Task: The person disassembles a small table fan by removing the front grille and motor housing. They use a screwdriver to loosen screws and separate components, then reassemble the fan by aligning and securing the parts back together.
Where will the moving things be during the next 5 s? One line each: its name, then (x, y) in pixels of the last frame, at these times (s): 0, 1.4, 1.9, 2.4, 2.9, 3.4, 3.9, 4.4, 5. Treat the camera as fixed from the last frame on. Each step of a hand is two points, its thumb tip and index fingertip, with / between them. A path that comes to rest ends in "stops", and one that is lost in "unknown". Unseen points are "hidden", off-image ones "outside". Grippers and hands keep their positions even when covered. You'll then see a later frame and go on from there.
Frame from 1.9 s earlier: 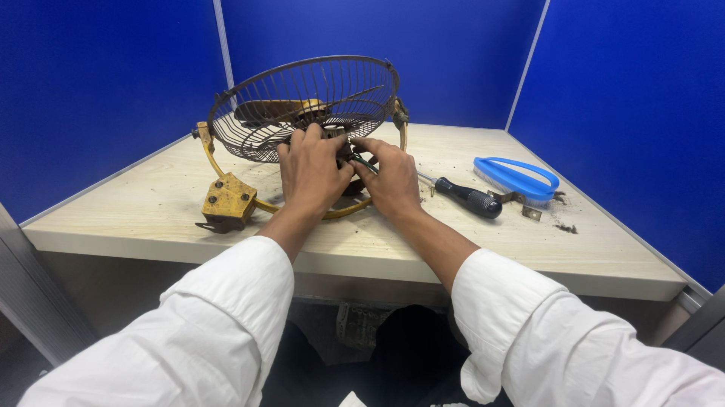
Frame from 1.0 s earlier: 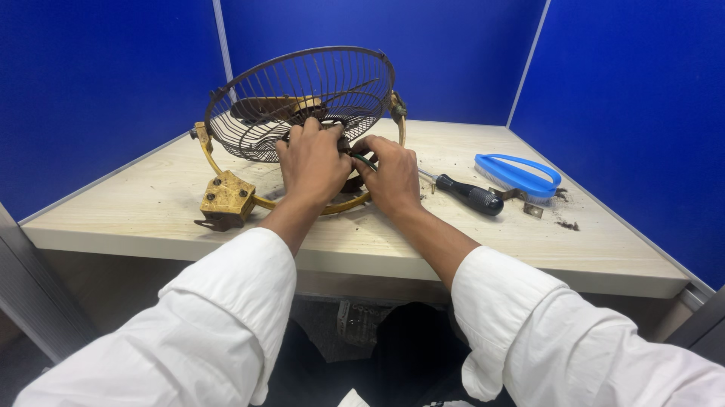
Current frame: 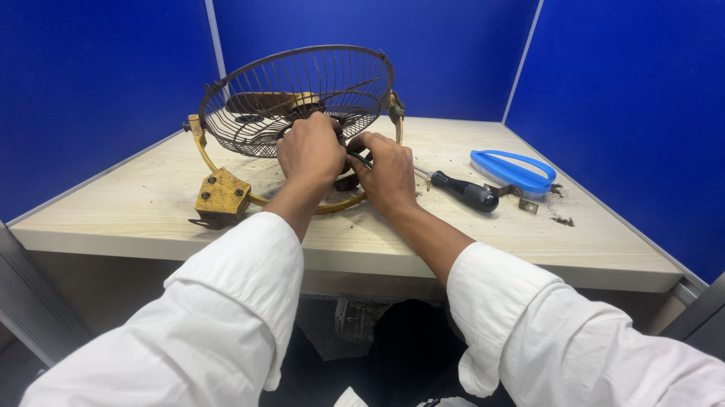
yellow table fan with wire grille: (300, 125) (301, 124) (300, 125) (300, 124) (296, 120) (297, 122) (298, 120) (298, 120) (290, 111)
black-handled screwdriver: (451, 184) (445, 178) (459, 181) (414, 181) (385, 195) (382, 198) (382, 198) (381, 197) (375, 176)
left hand: (337, 147)/(336, 137) (340, 156)/(334, 128) (341, 153)/(335, 131) (337, 149)/(333, 130) (336, 143)/(329, 123) (334, 152)/(331, 125) (312, 163)/(328, 126) (320, 158)/(328, 122) (326, 160)/(321, 113)
right hand: (348, 159)/(352, 147) (456, 192)/(467, 179) (490, 193)/(490, 198) (445, 192)/(443, 194) (389, 221)/(403, 226) (385, 220)/(397, 229) (383, 218)/(395, 227) (383, 216)/(395, 225) (378, 196)/(384, 200)

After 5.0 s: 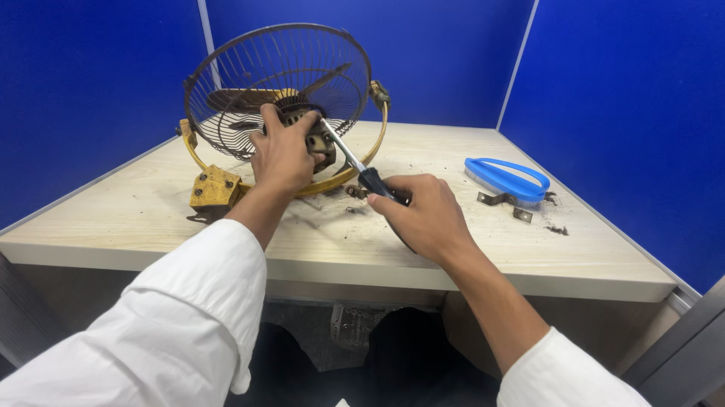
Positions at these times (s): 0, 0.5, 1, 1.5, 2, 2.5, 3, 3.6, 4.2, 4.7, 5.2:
black-handled screwdriver: (370, 180) (373, 185) (373, 182) (370, 182) (365, 190) (364, 195) (361, 199) (360, 195) (368, 192) stops
right hand: (374, 200)/(379, 204) (375, 203)/(382, 208) (376, 204)/(386, 213) (370, 194)/(382, 189) (363, 198)/(373, 212) (373, 190)/(375, 205) (366, 193)/(369, 200) (361, 191)/(376, 194) (370, 200)/(383, 205) (380, 206)/(388, 206) (372, 214)/(384, 204)

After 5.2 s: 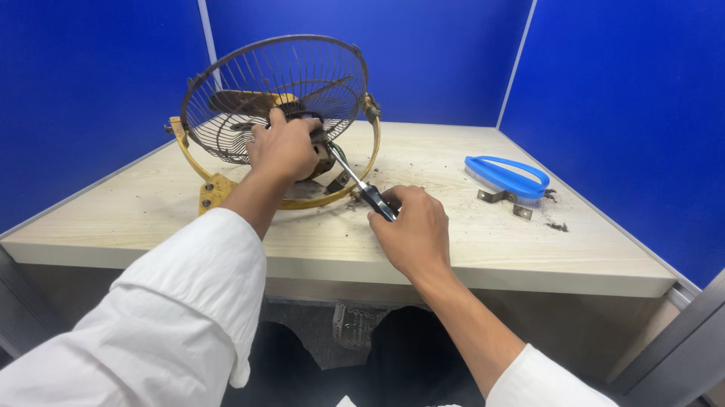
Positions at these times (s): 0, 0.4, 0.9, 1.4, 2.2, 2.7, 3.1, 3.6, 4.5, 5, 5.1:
yellow table fan with wire grille: (279, 121) (278, 128) (278, 131) (278, 129) (270, 109) stops
black-handled screwdriver: (372, 196) (367, 195) (367, 197) (368, 194) (365, 192) (361, 188) stops
left hand: (315, 156)/(319, 125) (305, 178)/(309, 133) (320, 138)/(327, 132) (353, 170)/(359, 166) (343, 150)/(340, 145) (339, 162)/(335, 161) (323, 159)/(317, 159) (323, 154)/(317, 154) (313, 153)/(307, 152) (319, 156)/(313, 154) (319, 155)/(314, 154)
right hand: (373, 215)/(384, 205) (369, 213)/(377, 206) (369, 216)/(377, 208) (367, 209)/(375, 201) (366, 209)/(374, 201) (362, 207)/(370, 201) stops

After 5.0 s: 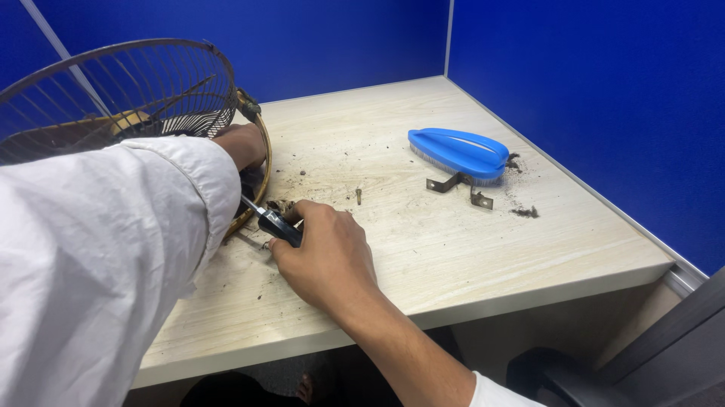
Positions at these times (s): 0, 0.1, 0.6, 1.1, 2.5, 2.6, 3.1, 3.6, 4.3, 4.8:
yellow table fan with wire grille: (131, 129) (131, 129) (131, 129) (117, 157) stops
left hand: (250, 158)/(245, 157) (249, 158)/(244, 158) (233, 136)/(240, 138) (186, 149)/(185, 153) (186, 152)/(190, 144) (187, 152)/(191, 144) (201, 166)/(194, 165) (196, 162)/(187, 133) (190, 163)/(182, 140) (200, 172)/(186, 139)

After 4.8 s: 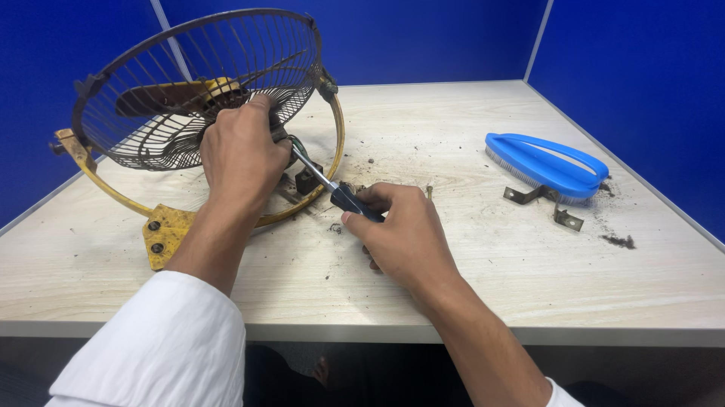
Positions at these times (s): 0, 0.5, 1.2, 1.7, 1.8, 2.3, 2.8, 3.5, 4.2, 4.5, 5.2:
yellow table fan with wire grille: (213, 118) (212, 118) (210, 116) (204, 115) (201, 115) (205, 117) (207, 119) (193, 120) (196, 109) stops
black-handled screwdriver: (343, 199) (348, 199) (352, 199) (341, 198) (340, 199) (341, 202) (343, 203) (327, 204) (316, 200) stops
left hand: (280, 143)/(272, 109) (278, 141)/(273, 110) (291, 195)/(275, 104) (272, 163)/(268, 114) (272, 167)/(267, 115) (272, 171)/(267, 115) (277, 177)/(257, 116) (258, 179)/(240, 120) (265, 160)/(235, 107) stops
right hand: (346, 222)/(353, 213) (352, 222)/(364, 215) (354, 218)/(363, 211) (346, 220)/(354, 213) (343, 221)/(352, 212) (347, 226)/(355, 218) (349, 226)/(357, 214) (334, 227)/(341, 220) (323, 236)/(337, 220) (324, 222)/(329, 225) (307, 235)/(332, 214)

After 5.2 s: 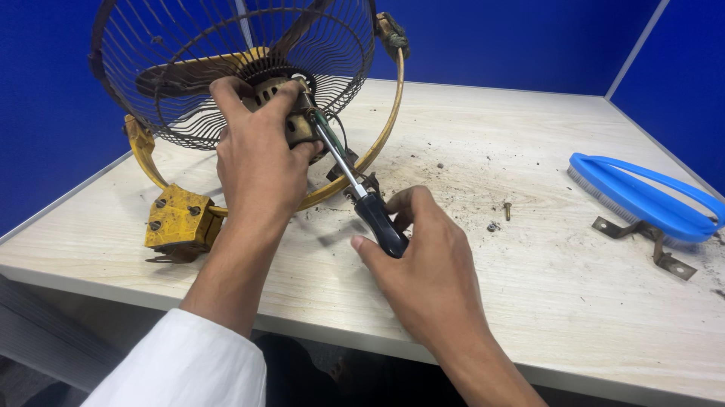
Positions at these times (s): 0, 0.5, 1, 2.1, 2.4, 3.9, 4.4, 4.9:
yellow table fan with wire grille: (254, 86) (250, 81) (245, 82) (243, 80) (246, 79) (243, 81) stops
right hand: (352, 237)/(382, 217) (372, 227)/(388, 219) (369, 215)/(379, 240) (367, 221)/(388, 221) (356, 224)/(390, 216) (371, 216)/(393, 212) (363, 216)/(387, 216) (370, 217)/(389, 222)

